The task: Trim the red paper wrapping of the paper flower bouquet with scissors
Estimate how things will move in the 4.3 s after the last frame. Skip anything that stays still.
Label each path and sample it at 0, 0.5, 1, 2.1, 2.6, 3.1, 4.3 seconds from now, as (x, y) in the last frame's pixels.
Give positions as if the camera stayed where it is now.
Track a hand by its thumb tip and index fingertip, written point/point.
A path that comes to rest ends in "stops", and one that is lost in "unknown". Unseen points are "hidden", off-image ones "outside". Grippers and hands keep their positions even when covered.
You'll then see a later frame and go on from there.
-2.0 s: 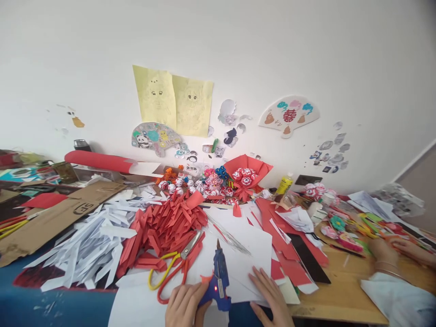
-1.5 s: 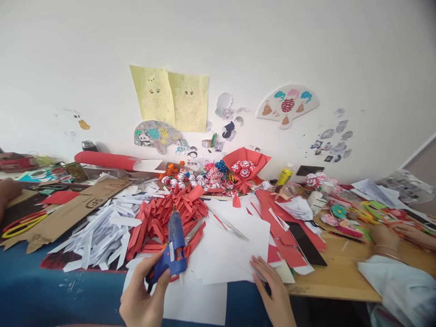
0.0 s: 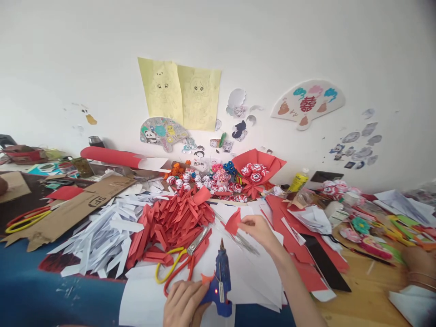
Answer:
blue hot glue gun: (221, 280) (222, 276) (225, 272) stops
small folded red paper piece: (233, 223) (228, 249) (229, 249) (225, 246) stops
left hand: (205, 297)/(208, 285) (208, 286)/(215, 276) (215, 285)/(220, 273) (214, 286)/(219, 272) (213, 285)/(219, 271) (212, 284)/(217, 272) (230, 219)/(232, 221)
right hand: (239, 224)/(240, 229) (234, 241)/(236, 249) (236, 249)/(237, 255) (231, 250)/(234, 256) (233, 254)/(237, 261) (249, 234)/(247, 243) (244, 240)/(246, 236)

